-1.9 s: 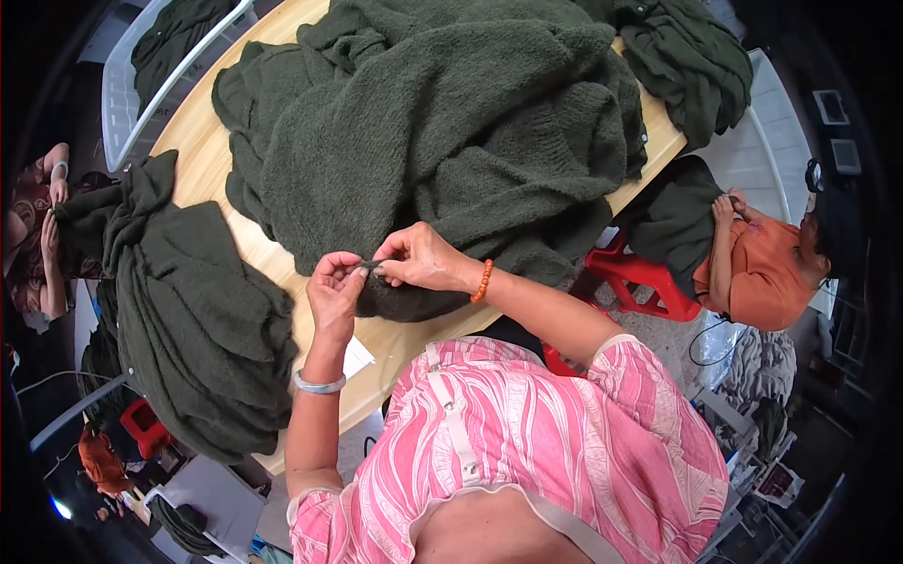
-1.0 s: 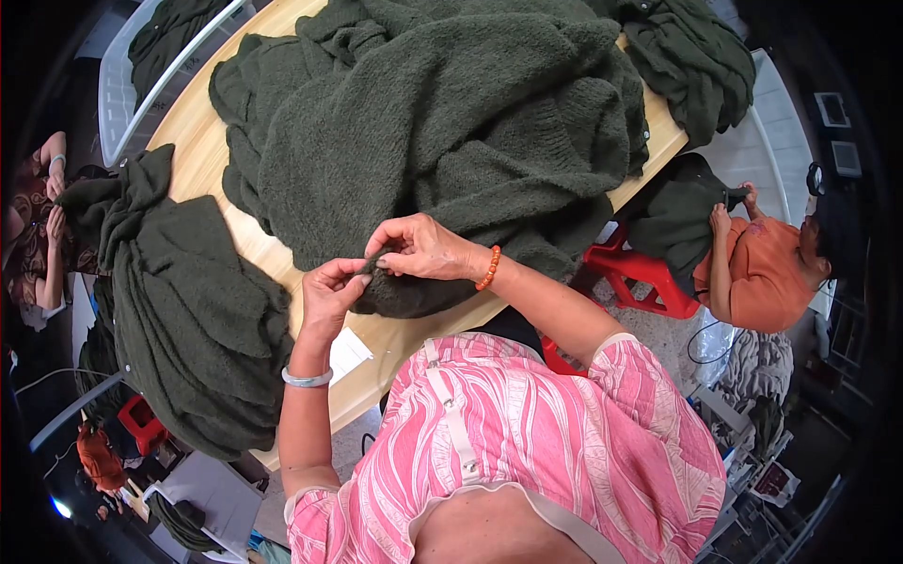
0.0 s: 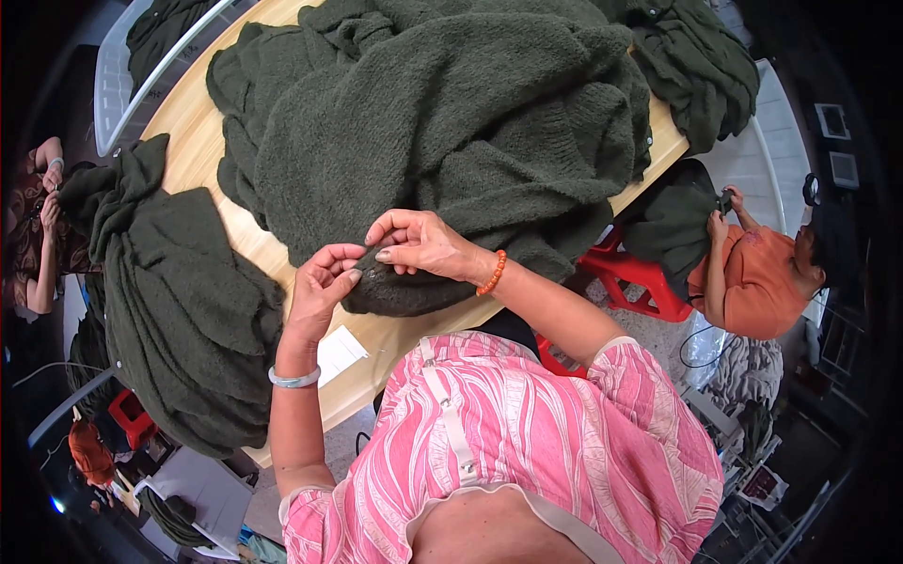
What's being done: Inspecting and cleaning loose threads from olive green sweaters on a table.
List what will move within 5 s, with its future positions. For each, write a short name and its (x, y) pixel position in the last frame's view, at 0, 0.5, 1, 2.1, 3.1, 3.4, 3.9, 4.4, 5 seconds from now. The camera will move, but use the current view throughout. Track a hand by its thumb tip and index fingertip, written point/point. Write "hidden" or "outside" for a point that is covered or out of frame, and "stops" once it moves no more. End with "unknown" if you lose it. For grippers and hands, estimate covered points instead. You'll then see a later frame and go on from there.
olive green knit sweater: (398, 158) (399, 161) (398, 161) (396, 162) (406, 150) (407, 152) (407, 152) (451, 143) (409, 144)
left hand: (359, 277)/(358, 252) (363, 294)/(363, 293) (375, 294)/(373, 290) (387, 311)/(381, 303) (370, 250)/(368, 252) (368, 263)/(369, 264) (369, 261)/(370, 263) (366, 273)/(366, 257) (369, 265)/(370, 262)
right hand: (381, 257)/(372, 247) (390, 279)/(376, 276) (385, 286)/(389, 281) (402, 310)/(404, 301) (395, 290)/(394, 282) (392, 275)/(390, 265) (389, 271)/(380, 257) (381, 265)/(383, 257) (393, 269)/(387, 257)

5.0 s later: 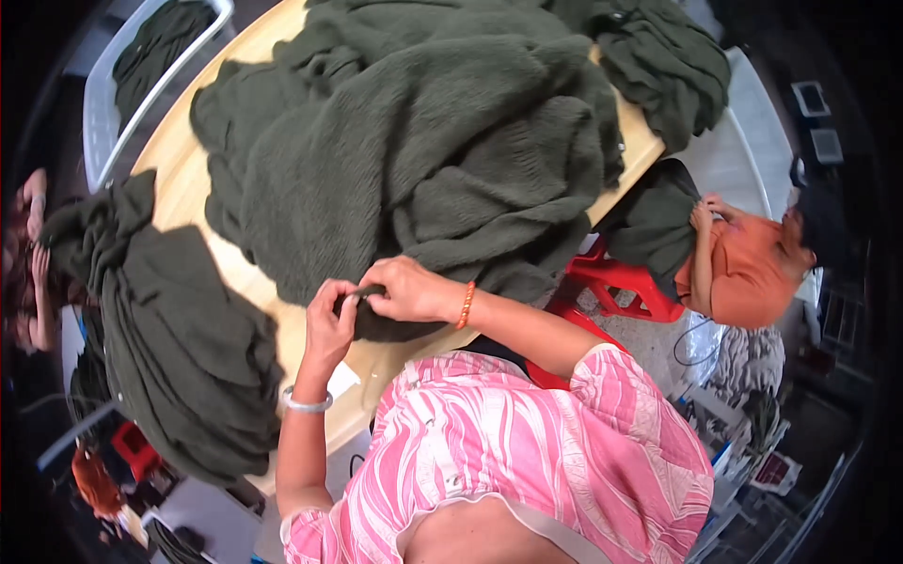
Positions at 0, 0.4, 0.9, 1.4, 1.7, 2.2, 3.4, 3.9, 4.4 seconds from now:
olive green knit sweater: (381, 178) (375, 191) (373, 191) (373, 191) (375, 190) (373, 189) (372, 196) (372, 199) (375, 203)
left hand: (353, 298)/(353, 295) (354, 296)/(355, 293) (351, 292)/(353, 290) (345, 291)/(347, 283) (342, 291)/(344, 282) (342, 291)/(346, 281) (349, 298)/(349, 299) (346, 308)/(341, 308) (352, 323)/(349, 318)
right hand: (375, 300)/(369, 289) (372, 296)/(364, 287) (371, 284)/(362, 278) (365, 286)/(359, 279) (363, 290)/(358, 283) (365, 288)/(357, 284) (375, 293)/(363, 293) (373, 309)/(370, 307) (370, 310)/(361, 305)

